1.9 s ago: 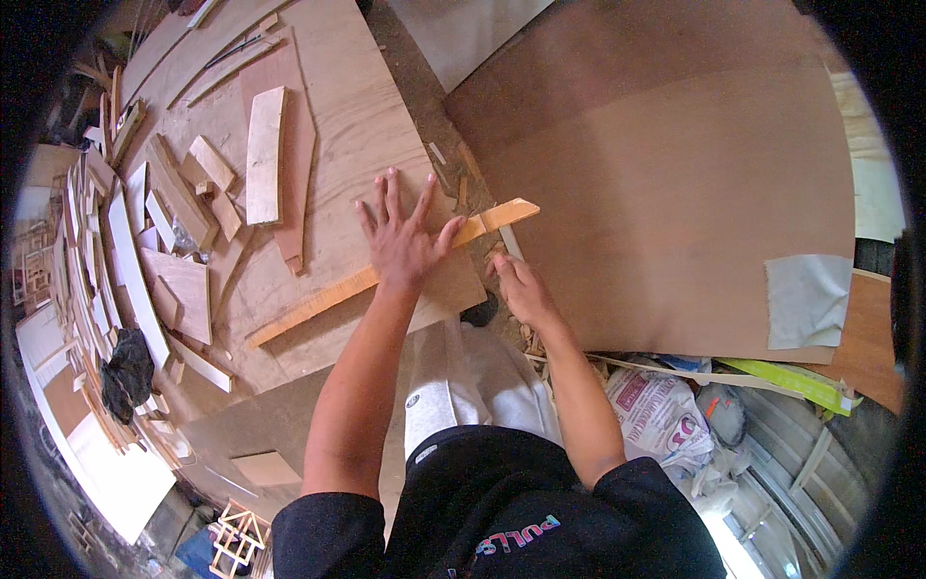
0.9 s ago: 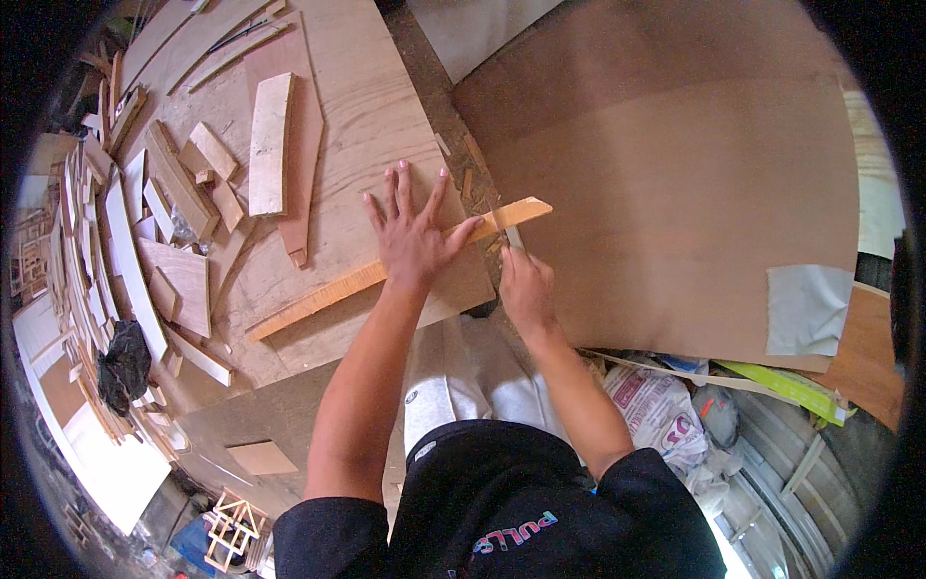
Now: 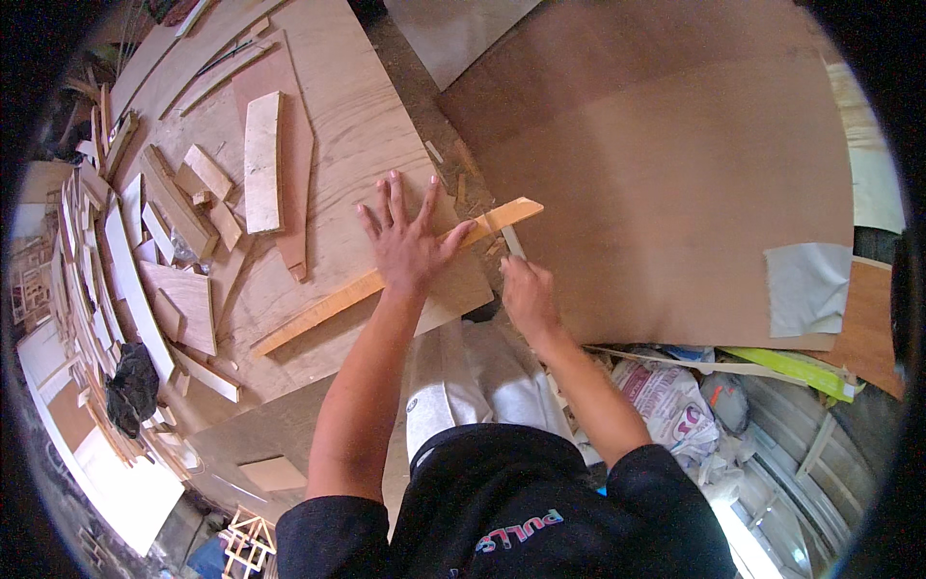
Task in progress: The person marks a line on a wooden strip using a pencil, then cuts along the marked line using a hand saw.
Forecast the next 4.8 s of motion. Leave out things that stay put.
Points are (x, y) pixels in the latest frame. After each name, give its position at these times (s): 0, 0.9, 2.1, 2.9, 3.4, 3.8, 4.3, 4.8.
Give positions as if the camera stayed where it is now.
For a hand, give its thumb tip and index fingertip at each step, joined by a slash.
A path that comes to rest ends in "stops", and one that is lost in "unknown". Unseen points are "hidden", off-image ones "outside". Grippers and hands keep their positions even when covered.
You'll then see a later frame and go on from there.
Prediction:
long wooden strip with angled end: hidden (372, 282) (370, 280) (343, 307) (341, 320) (380, 288) (374, 292) (391, 290)
thin red hacksaw blade: (501, 246) (520, 248) (496, 242) (518, 236) (508, 214) (567, 255) (553, 256) (501, 228)
right hand: (501, 259)/(503, 266) (523, 268)/(521, 264) (500, 265)/(500, 271) (518, 249)/(513, 250) (492, 192)/(481, 193) (561, 239)/(549, 228) (554, 268)/(543, 262) (504, 237)/(517, 245)

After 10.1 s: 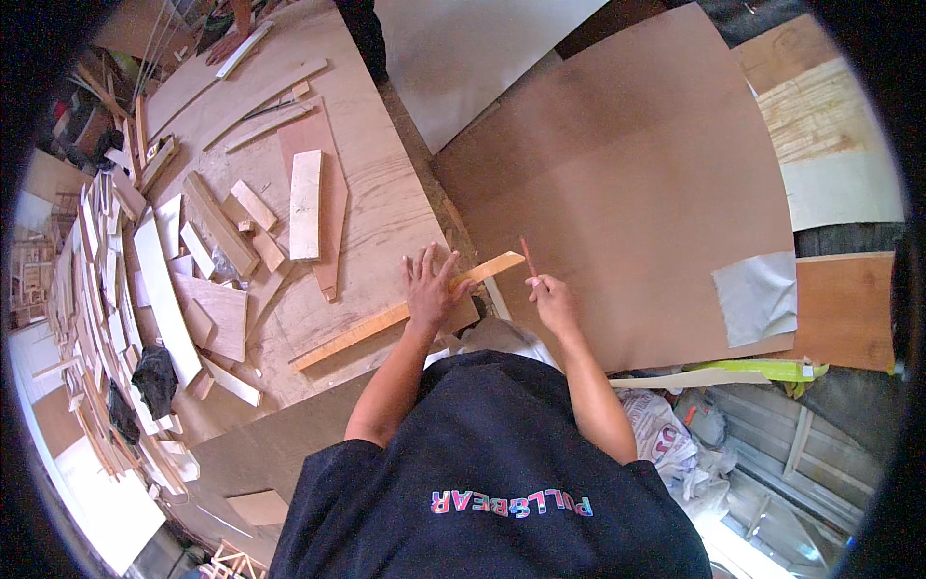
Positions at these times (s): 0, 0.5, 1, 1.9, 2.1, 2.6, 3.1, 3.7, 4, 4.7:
long wooden strip with angled end: (399, 311) (407, 309) (407, 313) (407, 308) (401, 311) (363, 341) (273, 472) (270, 454) (348, 426) (386, 324)
thin red hacksaw blade: (532, 272) (494, 277) (496, 286) (565, 294) (529, 264) (537, 236) (457, 324) (443, 395) (532, 412) (509, 302)
left hand: (469, 280)/(452, 250) (456, 256)/(433, 234) (454, 258)/(431, 230) (466, 267)/(447, 241) (459, 292)/(453, 270) (409, 306)/(395, 275) (292, 454)/(268, 447) (297, 445)/(284, 441) (369, 428)/(348, 398) (445, 303)/(443, 279)
right hand: (534, 279)/(529, 283) (497, 286)/(504, 295) (503, 292)/(509, 303) (561, 305)/(565, 312) (528, 274)/(531, 279) (515, 235)/(508, 223) (417, 355)/(407, 299) (417, 401)/(411, 355) (522, 428)/(520, 376) (512, 314)/(505, 306)

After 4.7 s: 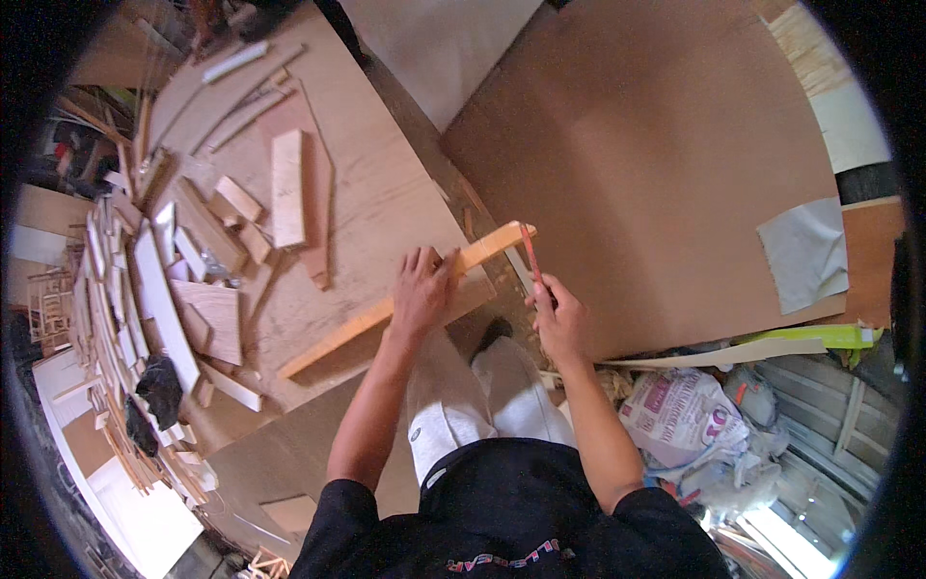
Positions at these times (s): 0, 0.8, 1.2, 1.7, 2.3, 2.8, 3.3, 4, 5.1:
thin red hacksaw blade: (535, 271) (498, 250) (498, 250) (497, 248) (501, 253) (503, 256) (500, 254) stops
left hand: (459, 276)/(455, 249) (474, 269)/(470, 238) (473, 268)/(469, 240) (476, 268)/(467, 241) (477, 267)/(454, 254) stops
right hand: (540, 284)/(531, 276) (504, 263)/(510, 269) (503, 265)/(508, 273) (502, 260)/(509, 269) (508, 269)/(511, 273) (514, 275)/(516, 278) (510, 271)/(508, 269) (509, 272)/(510, 270) (500, 269)/(502, 268)

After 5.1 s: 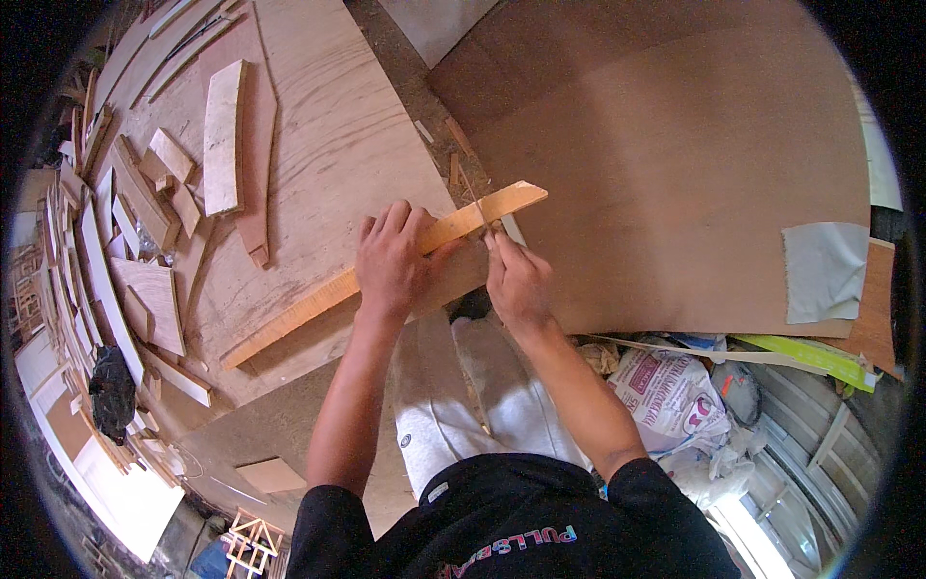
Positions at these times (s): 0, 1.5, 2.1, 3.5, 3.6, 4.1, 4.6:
thin red hacksaw blade: (485, 223) (490, 234) (496, 247) (492, 228) (491, 221) (498, 224) (487, 224)
left hand: (457, 244)/(422, 228) (456, 244)/(424, 229) (451, 243)/(423, 226) (412, 173)/(364, 155) (416, 173)/(368, 154) (420, 189)/(377, 160) (421, 189)/(380, 162)
right hand: (487, 246)/(490, 243) (499, 263)/(501, 264) (500, 269)/(505, 278) (509, 260)/(512, 263) (504, 259)/(509, 265) (508, 240)/(510, 244) (507, 234)/(508, 237)

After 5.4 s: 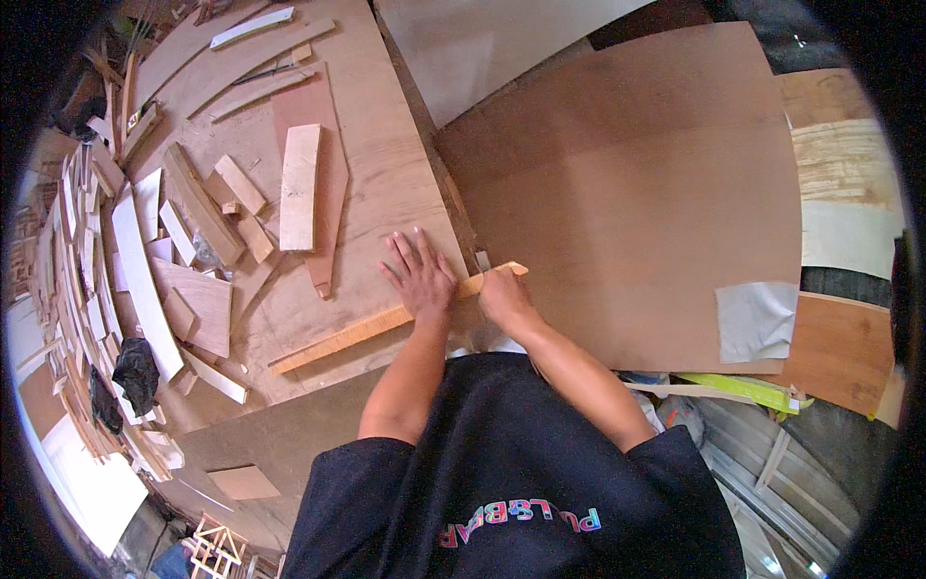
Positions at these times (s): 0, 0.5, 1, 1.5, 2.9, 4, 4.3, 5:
long wooden strip with angled end: (395, 317) (395, 316) (395, 316) (390, 314) (427, 343) (382, 308) (388, 303) (395, 306)
thin red hacksaw blade: (482, 272) (487, 283) (492, 285) (549, 283) (604, 278) (542, 315) (531, 271) (488, 261)
right hand: (492, 284)/(491, 284) (496, 300)/(495, 302) (500, 303)/(500, 307) (540, 282)/(543, 289) (561, 276)/(584, 239) (541, 289)/(526, 286) (528, 269)/(517, 273) (496, 279)/(491, 273)

